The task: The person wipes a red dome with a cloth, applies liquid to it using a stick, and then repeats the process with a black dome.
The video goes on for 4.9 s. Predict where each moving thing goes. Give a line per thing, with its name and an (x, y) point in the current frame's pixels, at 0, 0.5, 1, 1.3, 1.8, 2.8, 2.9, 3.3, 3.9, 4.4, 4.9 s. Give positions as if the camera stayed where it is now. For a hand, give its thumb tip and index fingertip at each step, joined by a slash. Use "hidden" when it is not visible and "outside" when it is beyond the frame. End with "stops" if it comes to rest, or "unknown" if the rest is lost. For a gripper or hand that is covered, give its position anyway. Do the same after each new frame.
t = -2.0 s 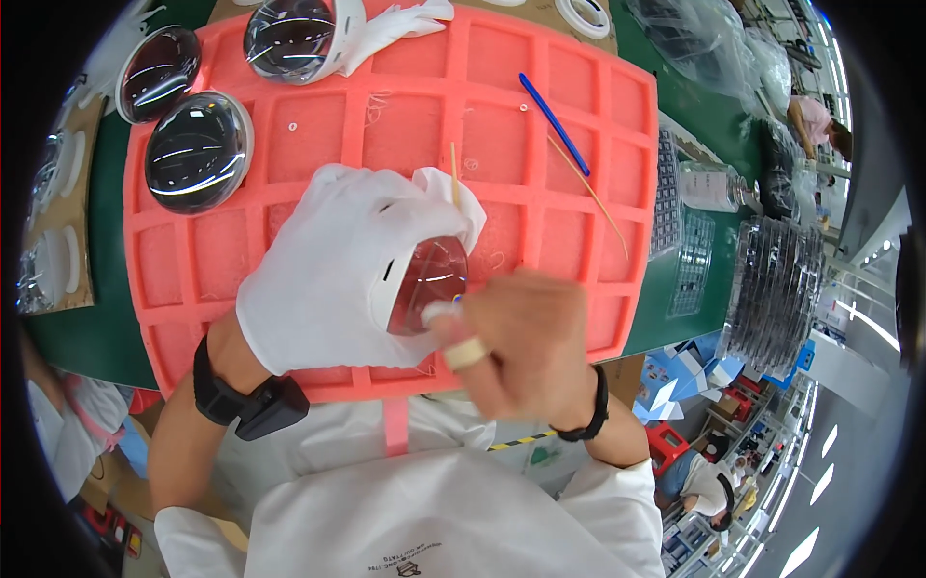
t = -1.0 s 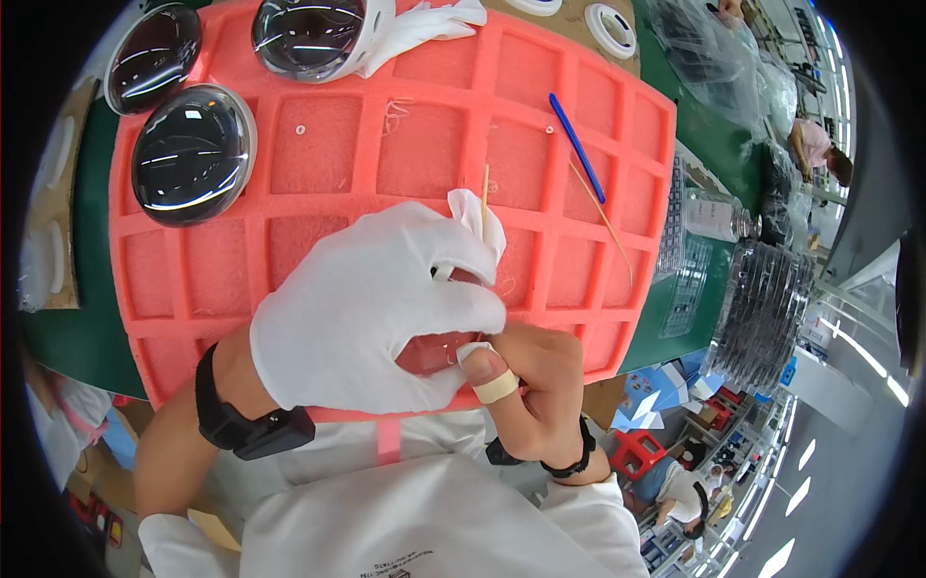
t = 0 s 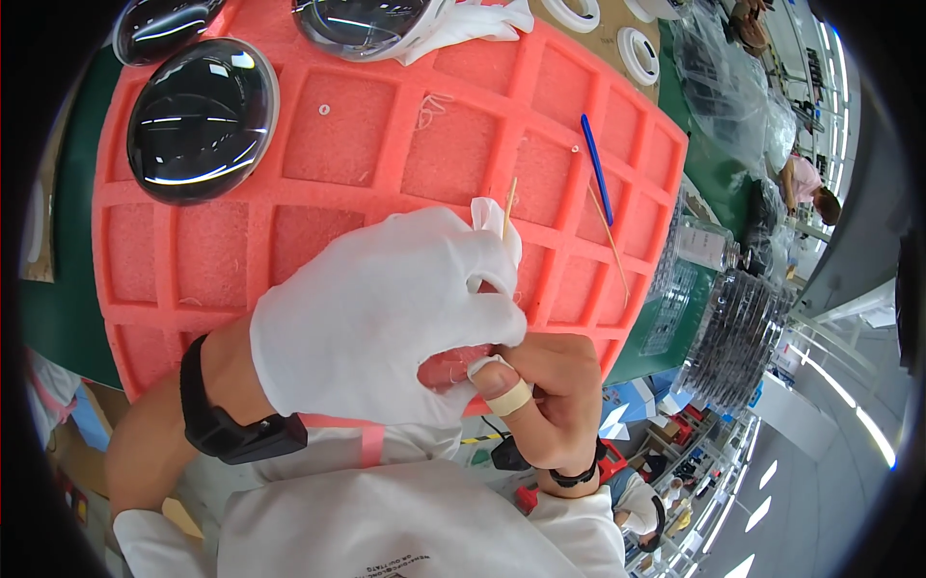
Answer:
clear dome with white housing: (454, 361) (458, 356) (465, 352) (456, 320) (456, 332) (455, 329) (454, 327) (457, 321) (439, 418) (469, 528) (471, 508)
white cloth on a wooden stick: (482, 366) (491, 342) (514, 322) (572, 334) (525, 335) (507, 293) (474, 346) (482, 357) (556, 287) stops
left hand: (444, 370)/(494, 341) (453, 362)/(491, 333) (460, 365)/(504, 335) (490, 344)/(512, 331) (399, 338)/(472, 280) (451, 348)/(480, 285) (437, 350)/(490, 293) (431, 340)/(510, 271) (474, 452)/(393, 277) (496, 516)/(521, 477) (498, 430)/(542, 403)
right hand: (482, 368)/(489, 394) (469, 356)/(483, 388) (499, 340)/(508, 378) (555, 329)/(556, 365) (536, 343)/(528, 374) (513, 322)/(518, 328) (485, 368)/(487, 366) (494, 363)/(508, 368) (542, 418)/(507, 300) (509, 513)/(480, 433) (486, 542)/(511, 456)

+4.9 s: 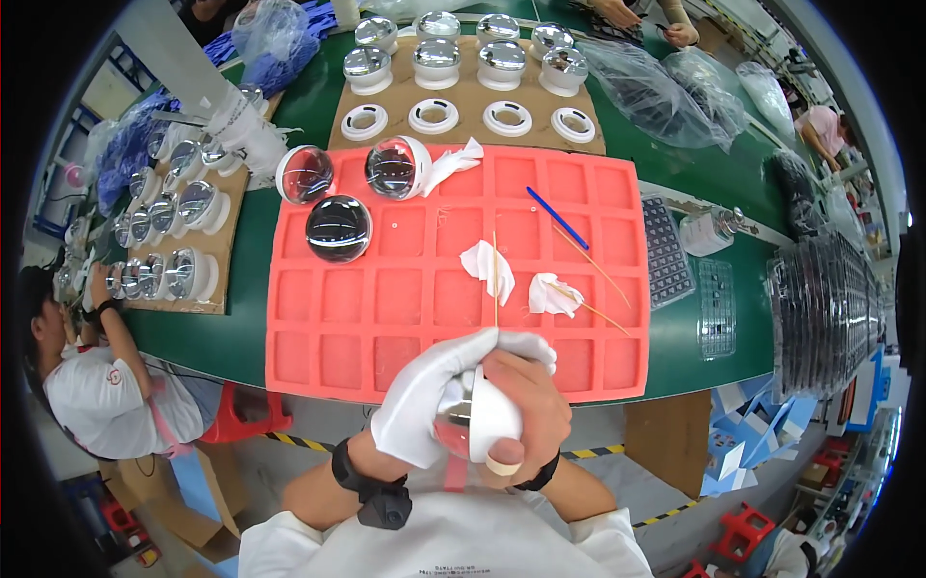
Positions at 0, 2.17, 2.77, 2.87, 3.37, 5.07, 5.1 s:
clear dome with white housing: (476, 415) (480, 406) (489, 398) (488, 400) (488, 412) (484, 438) (481, 433)
left hand: (479, 340)/(530, 348) (513, 417)/(504, 354) (503, 405)/(498, 342) (514, 415)/(496, 345) (501, 407)/(504, 370) (491, 385)/(517, 364) (490, 405)/(517, 373)
right hand: (483, 439)/(495, 364) (530, 442)/(507, 346) (548, 429)/(524, 344) (550, 423)/(521, 342) (553, 392)/(511, 345) (480, 403)/(452, 395) (481, 402)/(453, 393)

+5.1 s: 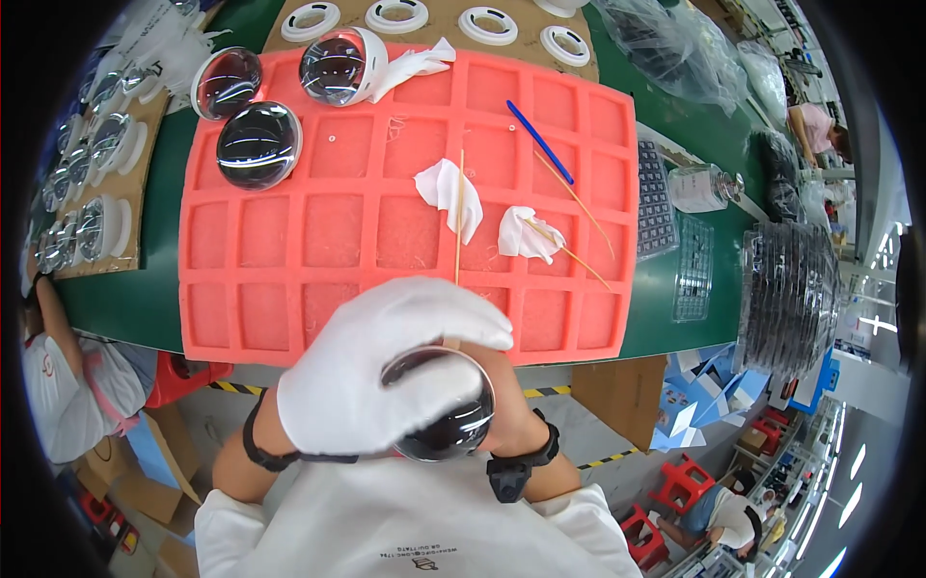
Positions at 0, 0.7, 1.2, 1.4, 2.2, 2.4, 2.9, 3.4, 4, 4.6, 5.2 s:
clear dome with white housing: (441, 409) (475, 401) (488, 396) (497, 395) (481, 405) (481, 404) (496, 418) (540, 411) (615, 404) (594, 370) (554, 355)
left hand: (458, 387)/(492, 342) (462, 377)/(504, 336) (449, 353)/(505, 342) (453, 367)/(506, 341) (491, 458)/(511, 359) (491, 456)/(500, 366) (449, 406)/(503, 373) (575, 313)/(610, 282) (720, 207)/(726, 189) (724, 206)/(737, 181) (530, 413)/(554, 355)
right hand: (440, 371)/(403, 355) (490, 347)/(458, 336) (472, 372)/(468, 341) (492, 365)/(473, 337) (474, 378)/(476, 353) (474, 371)/(475, 350) (465, 381)/(461, 354) (587, 334)/(518, 344) (645, 354)/(604, 358) (650, 378)/(590, 337) (615, 394)/(528, 305)

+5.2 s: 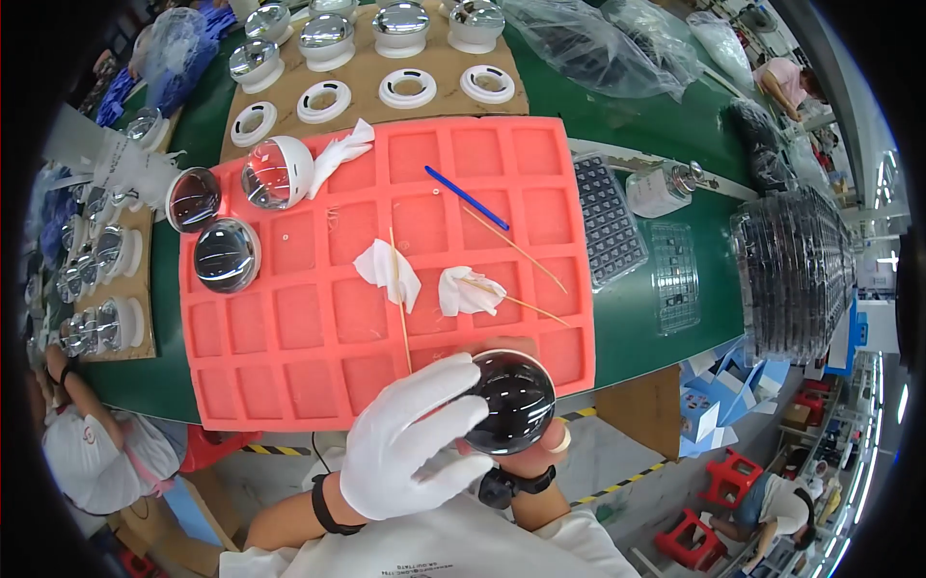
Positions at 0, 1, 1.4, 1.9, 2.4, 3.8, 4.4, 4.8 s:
clear dome with white housing: (505, 400) (501, 412) (490, 418) (495, 417) (500, 416) (377, 416) (400, 403) (394, 409)
white cloth on a wooden stick: (472, 292) (472, 292) (472, 292) (472, 292) (472, 292) (470, 289) (581, 240) (715, 191)
left hand: (482, 458)/(481, 407) (493, 451)/(469, 428) (479, 459)/(448, 438) (491, 453)/(468, 438) (505, 457)/(448, 451) (391, 425)/(390, 396) (420, 422)/(396, 370) (419, 437)/(398, 377)
right hand: (560, 434)/(485, 354) (527, 476)/(493, 356) (531, 492)/(490, 364) (523, 486)/(487, 363) (534, 476)/(493, 361) (473, 297)/(489, 267) (580, 246)/(580, 246) (716, 185)/(721, 182)

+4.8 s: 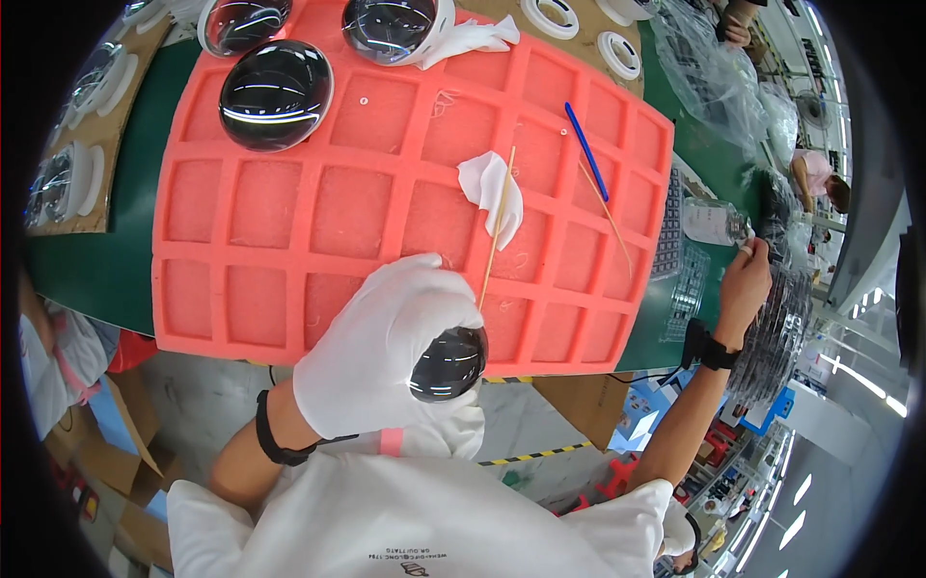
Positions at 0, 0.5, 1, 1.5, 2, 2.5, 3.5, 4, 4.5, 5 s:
white cloth on a wooden stick: (748, 244) (752, 237) (756, 237) (747, 250) (496, 366) (480, 373) (462, 393) (479, 370) (459, 400) (461, 398)
left hand: (460, 396)/(470, 325) (451, 383)/(474, 321) (450, 376)/(481, 332) (456, 391)/(487, 334) (479, 380)/(490, 330) (458, 397)/(491, 342) (459, 405)/(484, 343) stops
right hand: (753, 241)/(754, 239) (755, 241)/(755, 239) (757, 242)/(755, 237) (749, 260)/(746, 258) (500, 368)/(513, 371) (488, 375)/(509, 391) (479, 384)/(510, 407) (473, 396)/(497, 411) (476, 397)/(504, 420) (471, 406)/(499, 427)

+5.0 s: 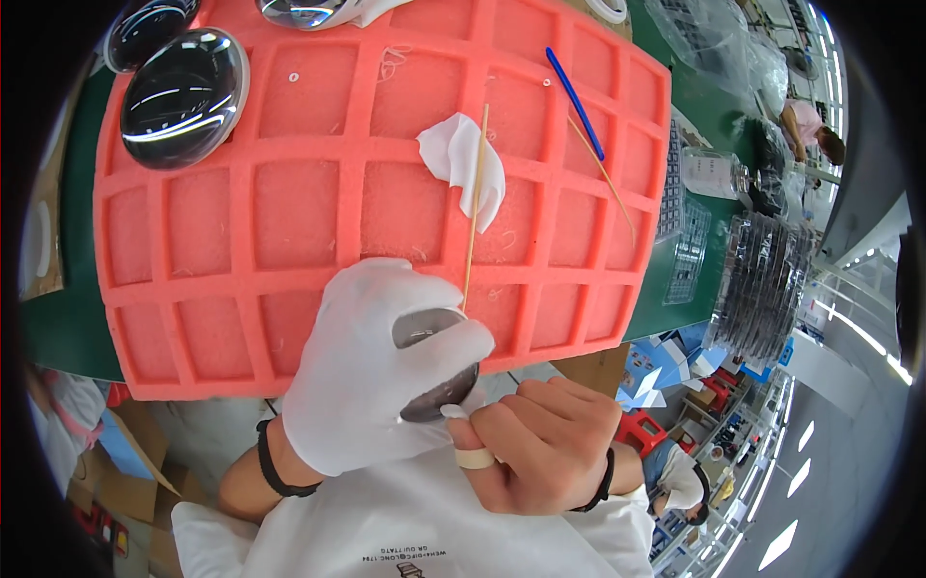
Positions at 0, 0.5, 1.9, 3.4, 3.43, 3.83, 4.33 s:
clear dome with white housing: (437, 367) (436, 369) (429, 384) (402, 394) (410, 389) (408, 385) (341, 372)
white cloth on a wooden stick: (453, 412) (459, 409) (501, 320) (570, 184) (584, 167) (582, 172) (473, 170)
left hand: (456, 414)/(478, 354) (449, 395)/(478, 356) (458, 388)/(462, 329) (446, 394)/(450, 324) (447, 392)/(451, 324) (448, 380)/(454, 318) (371, 375)/(353, 284)
right hand: (464, 418)/(498, 440) (457, 417)/(486, 443) (444, 286)/(441, 294) (446, 309)/(470, 333) (452, 299)/(472, 318) (459, 322)/(478, 328) (386, 353)/(420, 340)

